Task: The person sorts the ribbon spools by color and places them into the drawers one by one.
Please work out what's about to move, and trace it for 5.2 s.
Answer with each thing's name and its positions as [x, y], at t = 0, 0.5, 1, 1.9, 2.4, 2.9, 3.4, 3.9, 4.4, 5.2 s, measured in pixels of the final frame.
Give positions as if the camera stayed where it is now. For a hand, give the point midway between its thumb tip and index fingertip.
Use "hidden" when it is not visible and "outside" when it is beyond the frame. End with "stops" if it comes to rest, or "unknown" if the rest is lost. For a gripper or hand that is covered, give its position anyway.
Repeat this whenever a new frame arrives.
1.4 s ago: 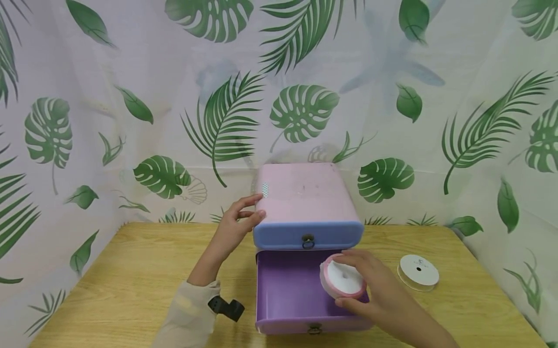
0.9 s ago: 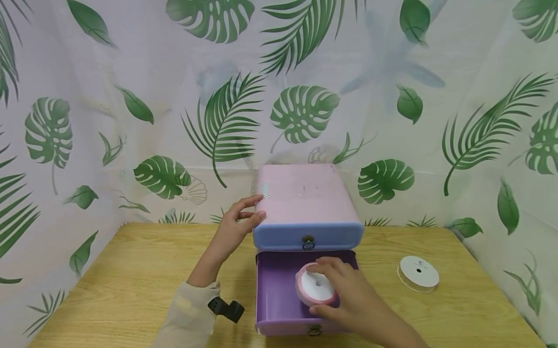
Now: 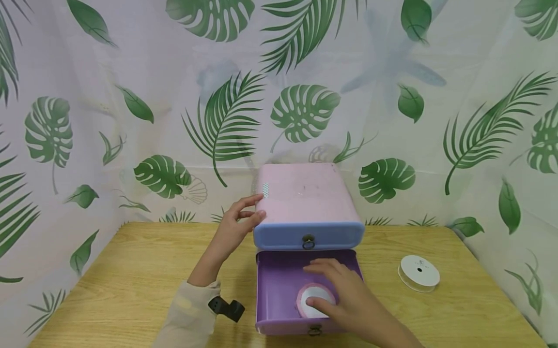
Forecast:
purple drawer with ring pull: [312, 294] [312, 294] [312, 294] [312, 294] [314, 294] [315, 294] [315, 294] [313, 293] [309, 280] [306, 264]
right hand: [312, 275] [328, 278] [342, 297] [331, 332] [325, 333] [324, 326] [323, 322] [321, 304] [316, 286] [316, 265]

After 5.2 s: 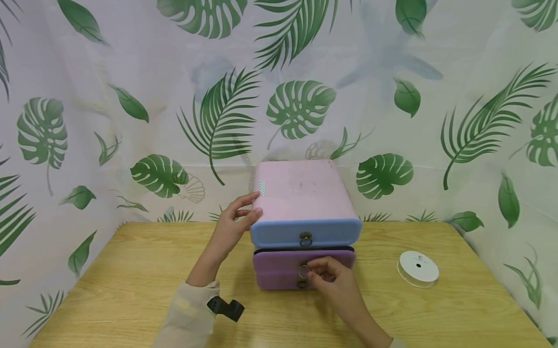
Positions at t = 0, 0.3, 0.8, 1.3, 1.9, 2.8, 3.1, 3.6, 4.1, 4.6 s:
purple drawer with ring pull: [296, 282] [296, 282] [296, 282] [296, 282] [296, 282] [300, 279] [301, 279] [302, 285] [304, 293] [305, 303]
right hand: [314, 262] [313, 259] [313, 261] [315, 274] [310, 278] [306, 278] [308, 279] [309, 285] [310, 302] [312, 322]

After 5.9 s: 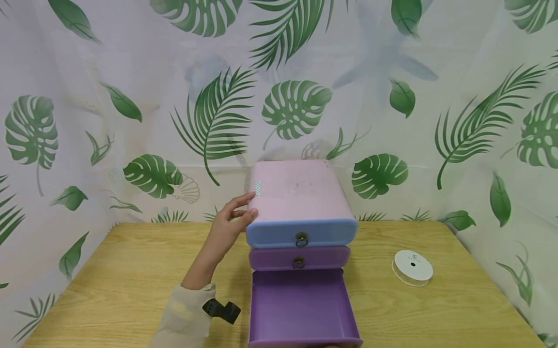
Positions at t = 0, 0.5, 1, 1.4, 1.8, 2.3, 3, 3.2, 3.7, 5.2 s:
white ribbon spool: [412, 267] [412, 267] [412, 267] [412, 267] [412, 267] [413, 267] [410, 266] [410, 266] [410, 267] [345, 292]

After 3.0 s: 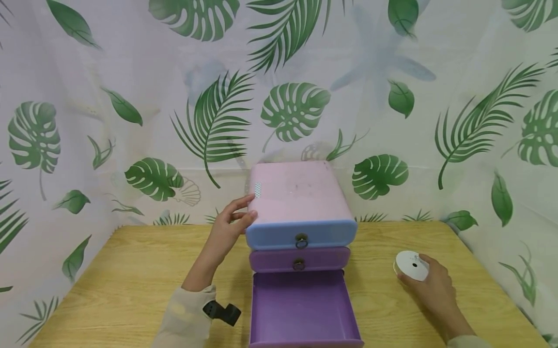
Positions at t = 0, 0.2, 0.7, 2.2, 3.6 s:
white ribbon spool: [412, 267] [412, 267] [412, 268] [346, 293] [307, 317]
right hand: [408, 257] [408, 256] [407, 257] [345, 284] [309, 303]

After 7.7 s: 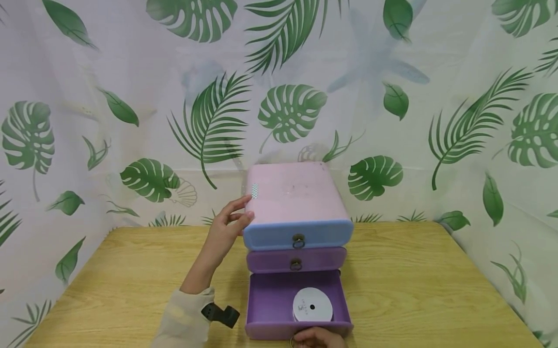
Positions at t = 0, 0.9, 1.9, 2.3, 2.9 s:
purple drawer with ring pull: hidden [298, 302] [296, 286] [296, 283] [296, 280]

